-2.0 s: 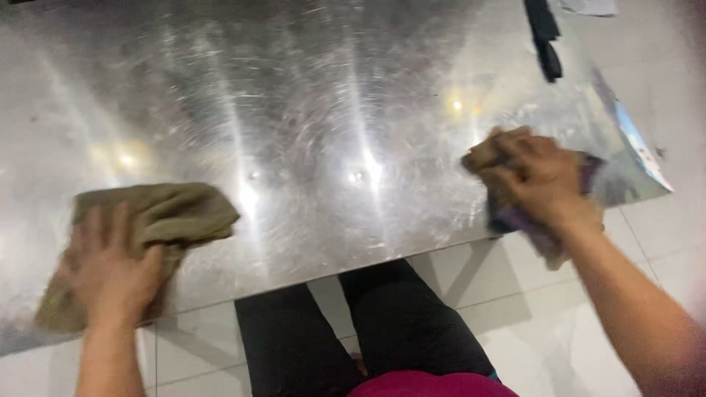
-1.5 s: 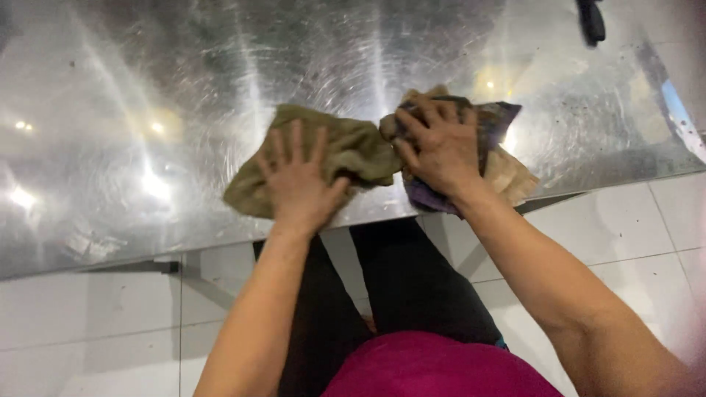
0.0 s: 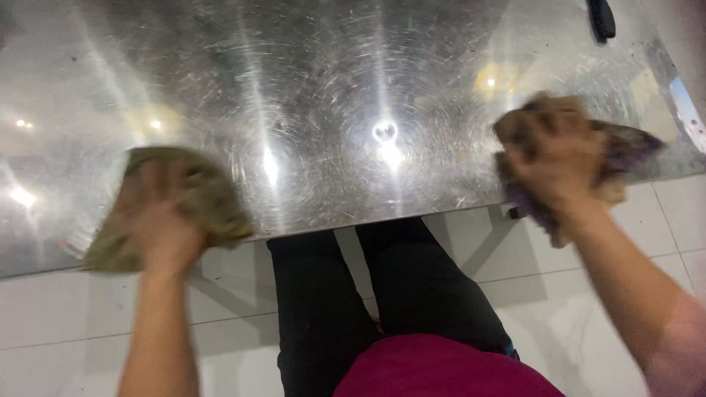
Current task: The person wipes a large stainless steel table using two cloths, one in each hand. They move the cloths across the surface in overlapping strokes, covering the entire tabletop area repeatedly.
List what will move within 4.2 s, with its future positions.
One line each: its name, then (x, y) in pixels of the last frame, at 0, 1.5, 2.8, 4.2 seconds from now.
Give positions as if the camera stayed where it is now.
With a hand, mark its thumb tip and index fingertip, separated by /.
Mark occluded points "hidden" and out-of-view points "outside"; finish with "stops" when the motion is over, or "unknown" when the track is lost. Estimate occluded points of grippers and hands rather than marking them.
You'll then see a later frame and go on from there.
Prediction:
olive green cloth: (171, 210) (101, 234) (363, 170) (189, 121)
tan and purple patterned cloth: (568, 163) (496, 162) (497, 162) (513, 156)
left hand: (203, 211)/(185, 161) (118, 242)/(87, 206) (373, 202)/(377, 150) (219, 116)/(178, 84)
right hand: (507, 147)/(520, 118) (483, 132)/(479, 110) (470, 141)/(478, 112) (462, 137)/(476, 106)

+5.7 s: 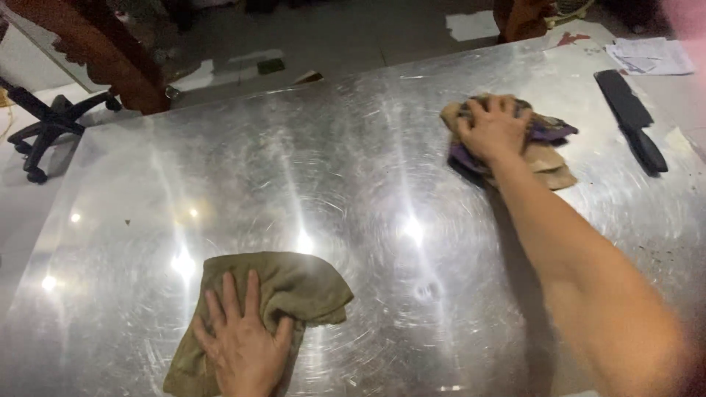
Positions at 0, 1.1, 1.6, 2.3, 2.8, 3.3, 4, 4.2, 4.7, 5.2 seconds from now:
olive green cloth: (256, 314) (263, 318) (242, 296) (240, 311) (233, 308) (245, 300) (236, 288) (238, 283) (238, 285) (223, 281)
tan and purple patterned cloth: (507, 141) (431, 133) (489, 254) (475, 176) (595, 320) (529, 216) (422, 234) (415, 242) (461, 379) (492, 351)
left hand: (287, 319)/(252, 274) (296, 323)/(261, 276) (269, 304)/(240, 259) (271, 313)/(239, 269) (262, 308)/(232, 267) (273, 302)/(244, 263) (267, 291)/(237, 255) (268, 287)/(238, 254) (261, 290)/(243, 256) (243, 284)/(229, 252)
right hand: (459, 120)/(469, 103) (383, 124)/(380, 107) (436, 265)/(426, 232) (425, 174)/(421, 153) (542, 319)/(528, 279) (463, 215)/(473, 179) (362, 233)/(357, 211) (354, 260)/(348, 231) outside/(369, 393) outside/(420, 371)

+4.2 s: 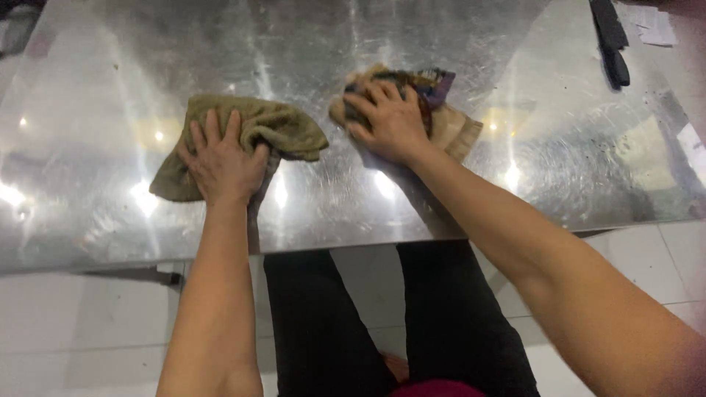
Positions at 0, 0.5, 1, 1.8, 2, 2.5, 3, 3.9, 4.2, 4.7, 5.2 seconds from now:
olive green cloth: (235, 141) (236, 140) (221, 136) (229, 151) (224, 148) (306, 204) (278, 212) (137, 233) (207, 245) (139, 185) (68, 251)
tan and purple patterned cloth: (406, 114) (435, 206) (464, 189) (399, 99) (385, 75) (458, 157) (434, 161) (424, 172) (422, 167) (423, 178) (428, 181)
left hand: (264, 149)/(235, 113) (258, 147)/(241, 113) (240, 141)/(227, 110) (256, 160)/(233, 123) (249, 152)/(227, 120) (332, 230)/(323, 180) (295, 231)/(315, 212) (164, 236)/(136, 212) (202, 258)/(192, 220) (166, 189)/(172, 166) (90, 262)/(61, 223)
right hand: (348, 127)/(343, 99) (380, 236)/(355, 219) (420, 231)/(401, 207) (339, 114)/(334, 91) (324, 69)/(337, 26) (409, 185)/(394, 156) (409, 185)/(394, 154) (417, 188)/(400, 162) (424, 186)/(408, 160) (418, 203)/(419, 189) (414, 185)/(416, 152)

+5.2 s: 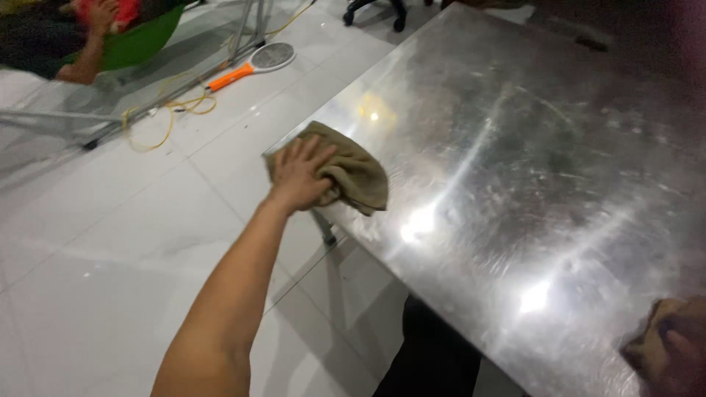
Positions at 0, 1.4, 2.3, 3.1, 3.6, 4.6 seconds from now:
olive green cloth: (329, 168) (464, 175) (580, 200) (657, 208) (485, 128) (521, 140)
tan and purple patterned cloth: (669, 345) outside outside outside outside outside
left hand: (332, 183)/(339, 149) (466, 197)/(486, 163) (584, 236)/(617, 201) (661, 231)/(687, 196) (502, 138)/(509, 108) (524, 152)/(553, 128)
right hand: (640, 333)/(678, 306) outside/(679, 377) (618, 280)/(620, 245) outside outside outside

